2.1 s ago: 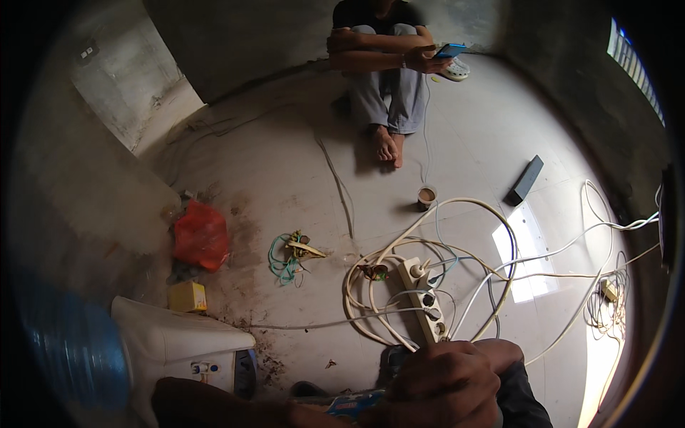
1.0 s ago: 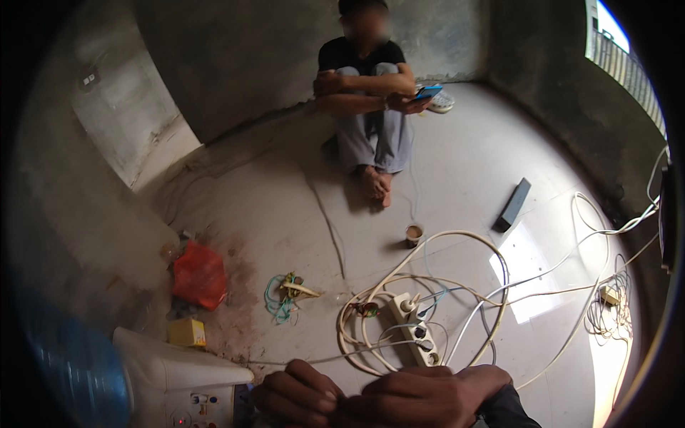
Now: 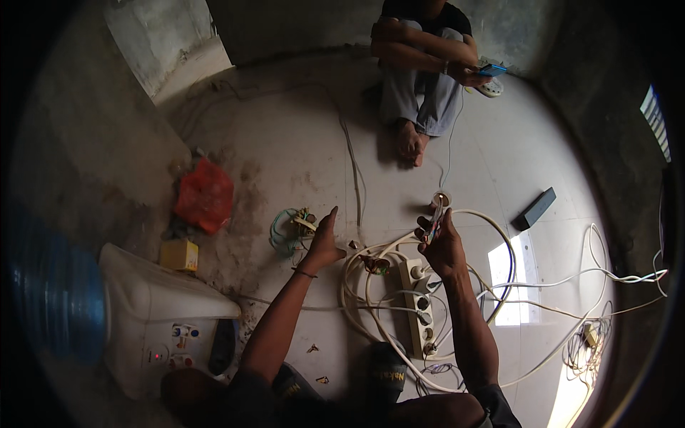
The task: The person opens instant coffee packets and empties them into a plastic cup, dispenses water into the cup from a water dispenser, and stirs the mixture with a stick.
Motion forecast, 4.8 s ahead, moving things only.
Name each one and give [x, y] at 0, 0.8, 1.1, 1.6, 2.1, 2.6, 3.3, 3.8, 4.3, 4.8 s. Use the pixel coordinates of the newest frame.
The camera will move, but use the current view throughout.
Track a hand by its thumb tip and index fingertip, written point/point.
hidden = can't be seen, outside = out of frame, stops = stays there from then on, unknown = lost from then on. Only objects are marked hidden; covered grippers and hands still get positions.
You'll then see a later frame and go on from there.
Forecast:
instant coffee packet: [436, 221] [432, 230] [411, 223] [374, 226] [360, 235] [366, 240] [365, 241] [370, 237] stops
clear plastic cup: [351, 245] [321, 222] [310, 213] [360, 251] [358, 253] [363, 256] [364, 258] stops
left hand: [350, 251]/[336, 208] [275, 255]/[274, 244] [319, 238]/[313, 209] [382, 264]/[370, 226] [385, 264]/[371, 232] [388, 265]/[367, 236] [385, 265]/[367, 245] [393, 267]/[371, 242] stops
right hand: [448, 210]/[433, 213] [444, 218]/[426, 216] [432, 209]/[417, 213] [374, 230]/[386, 208] [365, 243]/[372, 221] [368, 247]/[371, 229] [371, 252]/[372, 214] [369, 248]/[371, 209] [372, 248]/[373, 206] [368, 247]/[372, 203]

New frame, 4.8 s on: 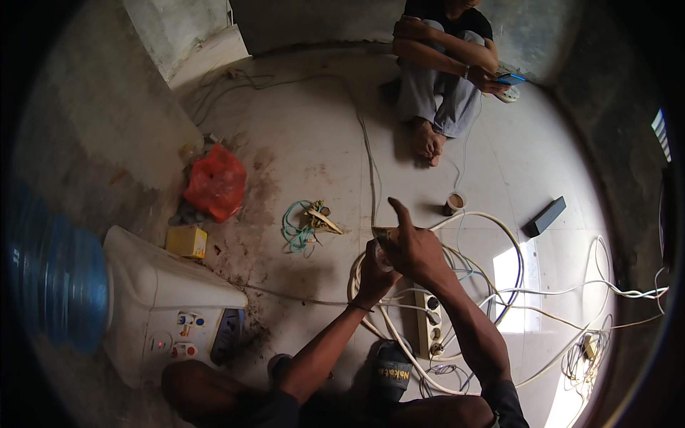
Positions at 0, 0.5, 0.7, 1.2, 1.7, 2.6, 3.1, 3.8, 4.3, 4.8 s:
instant coffee packet: [385, 234] [381, 235] [381, 236] [381, 238] [386, 246] [384, 293] [412, 270] [348, 280] [351, 285] [346, 292]
clear plastic cup: [383, 258] [381, 259] [382, 259] [380, 260] [382, 260] [342, 242] stops
left hand: [406, 265]/[386, 244] [406, 264]/[385, 242] [407, 265]/[386, 243] [403, 267]/[386, 244] [404, 268]/[386, 241] [352, 251]/[329, 227] [424, 263]/[422, 246] [330, 243]/[344, 247] [346, 244]/[355, 251] [349, 253]/[357, 254]
right hand: [383, 245]/[390, 202] [382, 250]/[387, 203] [381, 246]/[387, 204] [385, 250]/[391, 203] [386, 250]/[391, 210] [395, 285]/[394, 275] [416, 258]/[420, 243] [372, 264]/[369, 257] [381, 278]/[373, 261] [368, 284]/[368, 269]

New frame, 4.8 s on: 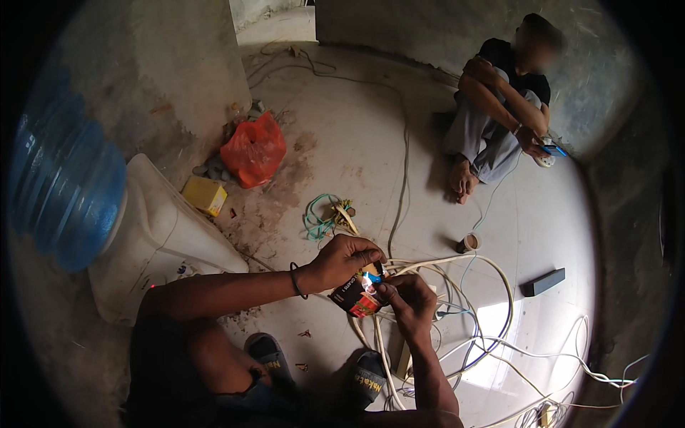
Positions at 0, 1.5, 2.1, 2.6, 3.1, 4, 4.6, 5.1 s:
instant coffee packet: [362, 291] [367, 280] [356, 284] [366, 278] [370, 279] [369, 262] [376, 273] [456, 271]
left hand: [375, 256]/[382, 260] [373, 260]/[376, 251] [367, 258]/[368, 246] [369, 260]/[369, 263] [372, 256]/[372, 259] [369, 254]/[370, 257] [357, 255]/[358, 256] [348, 266]/[356, 227]
right hand: [385, 290]/[389, 276] [386, 283]/[383, 275] [368, 293]/[372, 273] [379, 295]/[377, 274] [383, 286]/[384, 279] [382, 280]/[385, 276] [395, 289]/[399, 289] [465, 290]/[469, 290]

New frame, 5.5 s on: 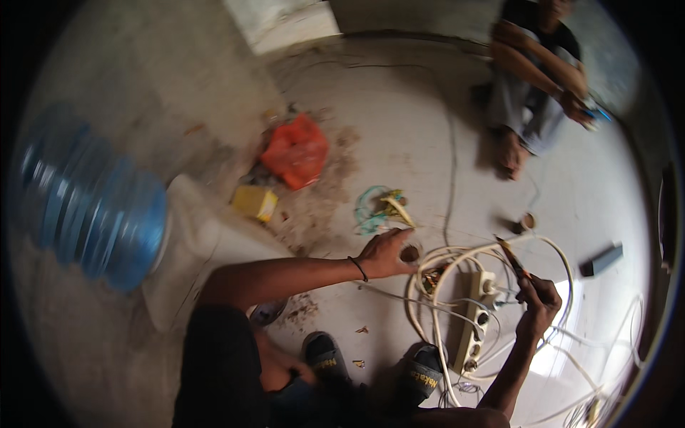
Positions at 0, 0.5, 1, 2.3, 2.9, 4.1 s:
instant coffee packet: [513, 260] [414, 258] [400, 270] [409, 274] [409, 275] [406, 281]
clear plastic cup: [410, 253] [278, 332] [241, 319] [234, 313] stops
left hand: [412, 268]/[410, 228] [301, 343]/[273, 317] [255, 315]/[231, 321] [245, 308]/[224, 317] stops
right hand: [521, 278]/[523, 277] [436, 269]/[442, 268] [421, 278]/[427, 276] [429, 285]/[436, 285] [429, 288]/[437, 288] [425, 294]/[433, 293]

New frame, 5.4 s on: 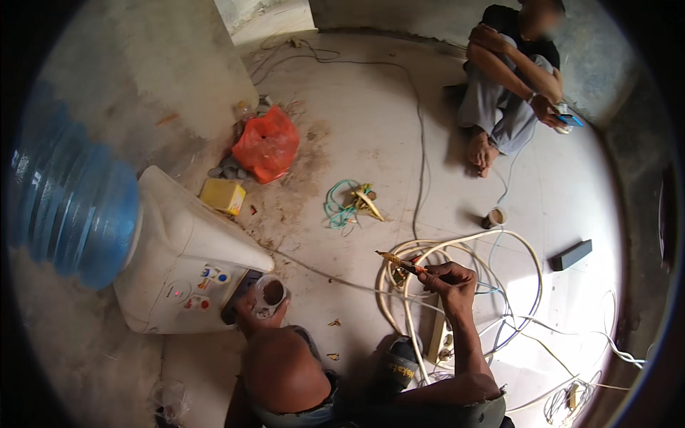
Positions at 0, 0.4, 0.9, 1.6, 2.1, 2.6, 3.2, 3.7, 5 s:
instant coffee packet: [404, 264] [425, 252] [413, 235] [399, 229] hidden hidden hidden hidden hidden
clear plastic cup: [270, 293] [366, 242] [400, 234] [394, 237] stops
left hand: [285, 302]/[253, 294] [375, 255]/[357, 226] [405, 250]/[396, 215] [373, 173]/[384, 132] [338, 153]/[345, 137] [319, 172]/[322, 162] [328, 174]/[330, 174] [330, 177]/[332, 176] [323, 187]/[326, 183]
right hand: [422, 277]/[426, 275] [445, 265]/[446, 257] [424, 236]/[428, 235] [399, 227]/[405, 229] [396, 226]/[402, 230] [397, 233]/[400, 233] stops

